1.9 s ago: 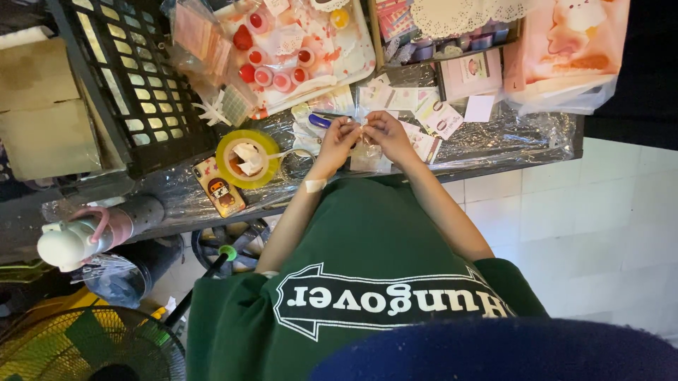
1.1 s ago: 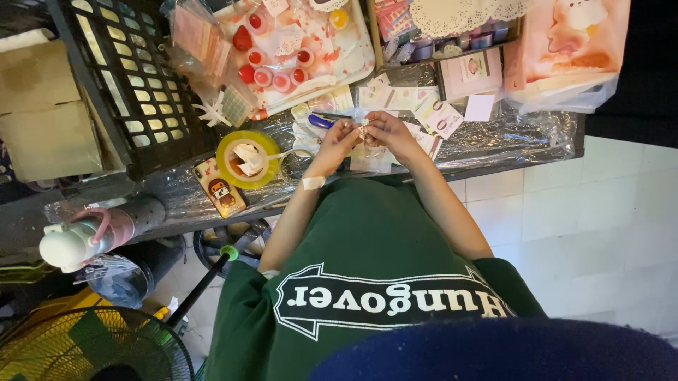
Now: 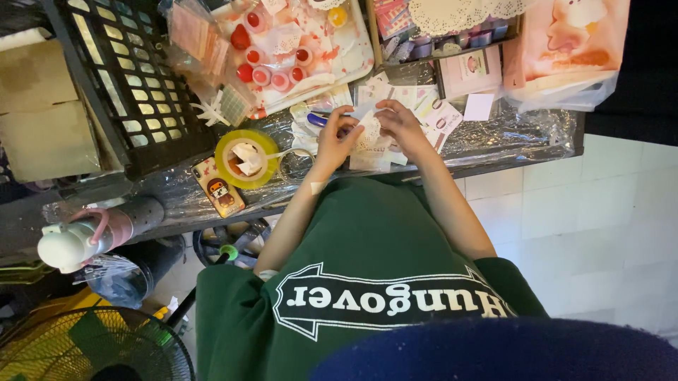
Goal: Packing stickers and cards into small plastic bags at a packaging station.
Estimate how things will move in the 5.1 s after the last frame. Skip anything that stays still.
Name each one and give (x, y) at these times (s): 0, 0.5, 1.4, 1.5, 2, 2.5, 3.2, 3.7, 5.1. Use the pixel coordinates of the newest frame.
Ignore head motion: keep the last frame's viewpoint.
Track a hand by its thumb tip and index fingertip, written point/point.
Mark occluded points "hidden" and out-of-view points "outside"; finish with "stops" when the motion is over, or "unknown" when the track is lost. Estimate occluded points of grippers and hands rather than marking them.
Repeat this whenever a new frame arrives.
white lace doily cone packet: (369, 129) (365, 132) (364, 133) (364, 134) (360, 136) (362, 136) (361, 139) (359, 132) (346, 136)
left hand: (361, 129)/(352, 110) (358, 129)/(348, 109) (358, 127)/(349, 111) (359, 129)/(349, 111) (354, 126)/(345, 115) (356, 127)/(348, 114) (356, 130)/(351, 119) (354, 123)/(344, 114) (340, 128)/(335, 118)
right hand: (381, 120)/(377, 109) (370, 123)/(373, 116) (365, 127)/(372, 121) (366, 127)/(372, 121) (364, 128)/(365, 123) (367, 127)/(367, 126) (373, 134)/(372, 134) (382, 116)/(387, 111) (347, 131)/(355, 123)

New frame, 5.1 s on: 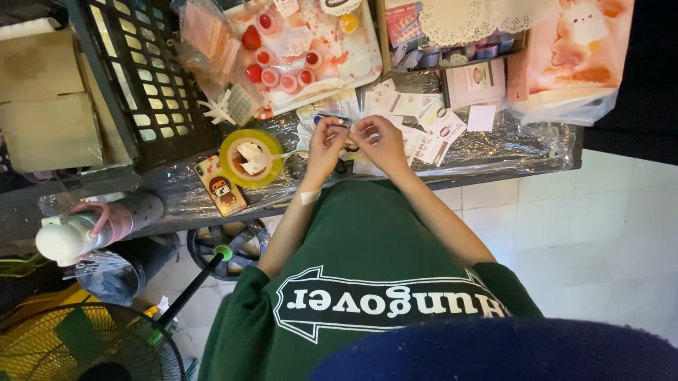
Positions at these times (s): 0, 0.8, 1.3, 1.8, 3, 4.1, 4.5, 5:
left hand: (345, 132)/(340, 122) (348, 134)/(339, 122) (353, 138)/(342, 124) (354, 138)/(340, 129) (348, 136)/(332, 109) (351, 128)/(344, 113) (349, 128)/(346, 114) (364, 141)/(353, 118)
right hand: (352, 136)/(360, 128) (359, 137)/(362, 134) (361, 134)/(365, 133) (365, 131)/(363, 134) (358, 126)/(360, 122) (359, 132)/(359, 126) (366, 134)/(366, 132) (368, 129)/(368, 126)

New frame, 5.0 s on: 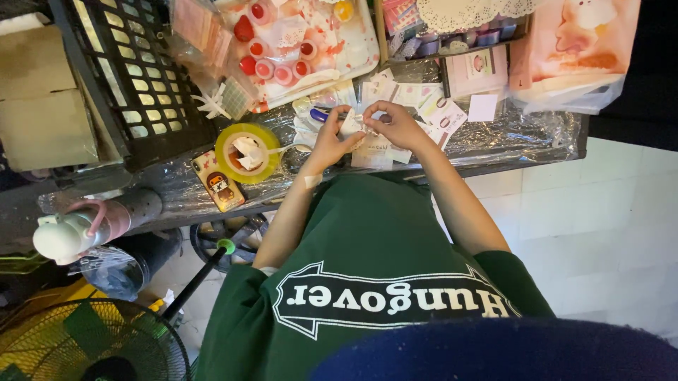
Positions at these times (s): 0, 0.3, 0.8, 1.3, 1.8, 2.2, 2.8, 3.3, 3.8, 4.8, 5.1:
white lace doily cone packet: (353, 126) (355, 135) (353, 139) (352, 139) (351, 140) (353, 141) (356, 140) (360, 141) (357, 143) (351, 138) (350, 140)
left hand: (363, 135)/(352, 111) (366, 147)/(356, 122) (365, 142)/(355, 123) (362, 141)/(352, 125) (361, 139)/(352, 131) (362, 141)/(352, 131) (350, 129)/(344, 115) (279, 109)/(276, 106) (223, 114)/(220, 103) (222, 110)/(220, 103) (220, 111)/(220, 109)
right hand: (367, 122)/(367, 120) (373, 106)/(374, 103) (394, 110)/(399, 105) (394, 97)/(396, 92) (359, 136)/(356, 129) (365, 122)/(367, 118) (365, 123)/(366, 119) (379, 124)/(383, 114) (363, 129)/(368, 119) (361, 125)/(358, 124) (361, 125)/(358, 124)

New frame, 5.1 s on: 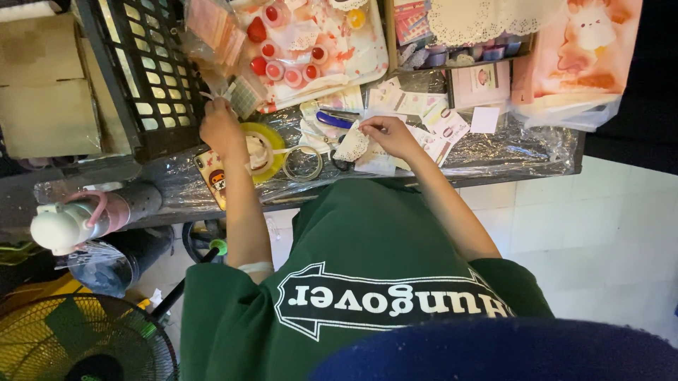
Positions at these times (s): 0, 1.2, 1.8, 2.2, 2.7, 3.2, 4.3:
small white tape strip: (213, 97) (350, 127) (350, 131) stops
left hand: (225, 108)/(225, 105) (350, 136)/(349, 128) (351, 140)/(349, 132) (346, 138)/(345, 134) stops
right hand: (364, 129)/(361, 128) (365, 127)/(364, 119) (360, 138)/(361, 133) (385, 105)/(384, 101) (354, 135)/(355, 127) stops

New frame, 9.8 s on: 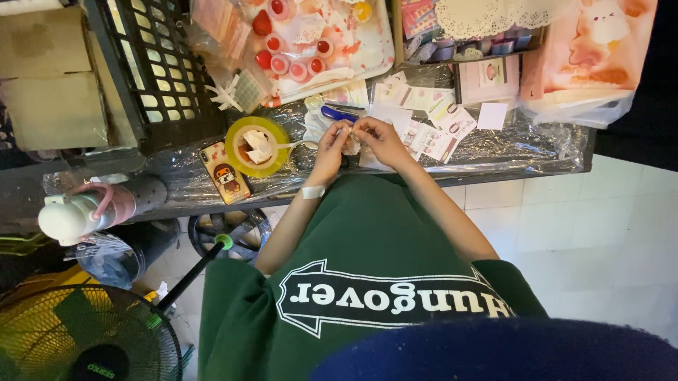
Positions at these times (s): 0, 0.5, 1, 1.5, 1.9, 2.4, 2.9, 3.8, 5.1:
left hand: (346, 129)/(352, 127) (333, 125)/(337, 121) (355, 134)/(353, 129) (350, 128)/(349, 125) (322, 121)/(325, 123) (287, 124)/(289, 113) (270, 114)/(266, 112) (237, 116)/(237, 108) (339, 138)/(337, 121)
right hand: (356, 133)/(354, 132) (360, 131)/(358, 131) (360, 133)/(357, 130) (358, 132)/(356, 130) (361, 132)/(359, 129) (361, 129)/(359, 123) (368, 122)/(364, 120) (368, 131)/(368, 122) (367, 129)/(367, 119)

